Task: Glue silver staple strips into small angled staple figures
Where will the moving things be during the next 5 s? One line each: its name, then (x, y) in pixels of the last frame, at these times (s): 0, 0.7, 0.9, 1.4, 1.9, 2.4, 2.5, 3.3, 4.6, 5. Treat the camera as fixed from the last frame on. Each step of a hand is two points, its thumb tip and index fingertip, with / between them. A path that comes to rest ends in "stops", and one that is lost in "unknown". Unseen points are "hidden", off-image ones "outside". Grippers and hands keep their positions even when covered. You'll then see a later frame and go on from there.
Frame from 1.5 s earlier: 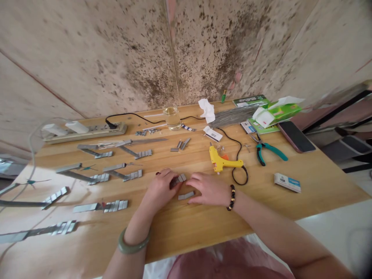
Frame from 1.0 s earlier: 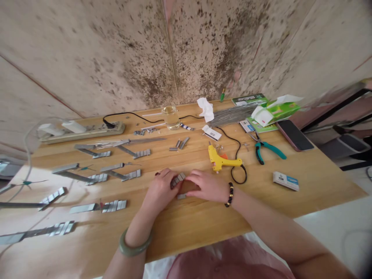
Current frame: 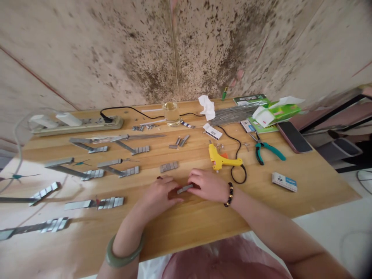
short silver staple strip: (188, 187) (188, 178) (189, 178) (188, 178) stops
short silver staple strip: (180, 191) (181, 181) stops
left hand: (181, 197)/(180, 193) (181, 180)/(182, 181) (180, 180)/(182, 181) (181, 180)/(182, 181) (180, 180)/(183, 180) (182, 181)/(183, 180) (183, 180)/(183, 180) (180, 180)/(181, 180) stops
right hand: (187, 191)/(188, 187) (187, 182)/(189, 178) (187, 181)/(190, 178) (187, 181)/(189, 178) (187, 181)/(190, 178) (187, 181)/(190, 178) (188, 181)/(190, 178) (189, 180)/(188, 177) stops

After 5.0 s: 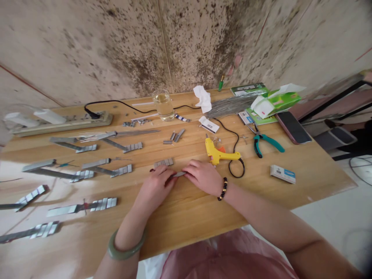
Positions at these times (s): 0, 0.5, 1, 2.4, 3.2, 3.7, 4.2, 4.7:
yellow hot glue gun: (217, 155) (217, 155) (217, 155) (196, 158) (189, 177) stops
short silver staple strip: (176, 175) (175, 176) (175, 176) (153, 167) stops
left hand: (176, 176)/(177, 176) (176, 176)/(178, 176) (175, 179)/(175, 175) (150, 169)/(152, 163) stops
right hand: (185, 175)/(183, 172) (184, 175)/(183, 173) (184, 176)/(182, 170) (192, 168)/(195, 165) (184, 188)/(193, 189) (184, 187)/(191, 187) stops

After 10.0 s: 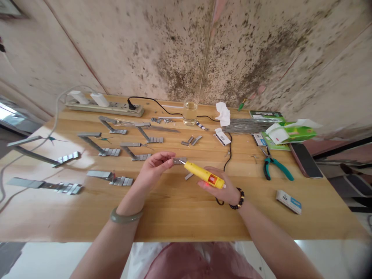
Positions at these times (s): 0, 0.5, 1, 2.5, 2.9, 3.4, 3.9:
yellow hot glue gun: (204, 175) (204, 175) (204, 176) (204, 175) (207, 169) (211, 159) (218, 159)
short silver staple strip: (174, 159) (174, 159) (175, 159) (175, 160) (175, 158) (179, 164) (182, 173)
left hand: (173, 162)/(173, 155) (173, 161)/(173, 155) (174, 162)/(174, 155) (175, 162)/(174, 156) (174, 161)/(174, 155) (180, 165)/(182, 160) (181, 172)/(185, 172)
right hand: (197, 183)/(207, 185) (197, 184)/(205, 186) (197, 184)/(205, 186) (197, 184)/(206, 186) (200, 177)/(209, 180) (212, 164)/(213, 157) (223, 168)/(222, 159)

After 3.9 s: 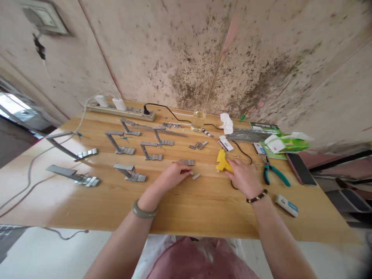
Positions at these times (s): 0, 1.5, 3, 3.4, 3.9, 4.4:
right hand: (227, 171)/(226, 163) (196, 183)/(198, 183) (198, 177)/(199, 178) stops

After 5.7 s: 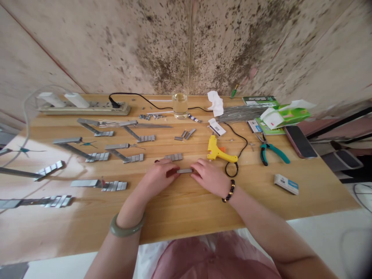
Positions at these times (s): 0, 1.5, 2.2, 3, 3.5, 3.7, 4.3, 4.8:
left hand: (176, 173)/(180, 171) (179, 168)/(179, 163) (181, 172)/(187, 165) (181, 171)/(185, 169) (182, 173)/(184, 173) (182, 173)/(184, 174) (182, 173)/(184, 176) (182, 172)/(186, 172)
right hand: (192, 175)/(191, 170) (192, 175)/(193, 174) (190, 175)/(188, 175) (190, 173)/(188, 172) (190, 171)/(187, 171) (189, 170)/(186, 169) (194, 137)/(191, 136) (198, 136)/(196, 135)

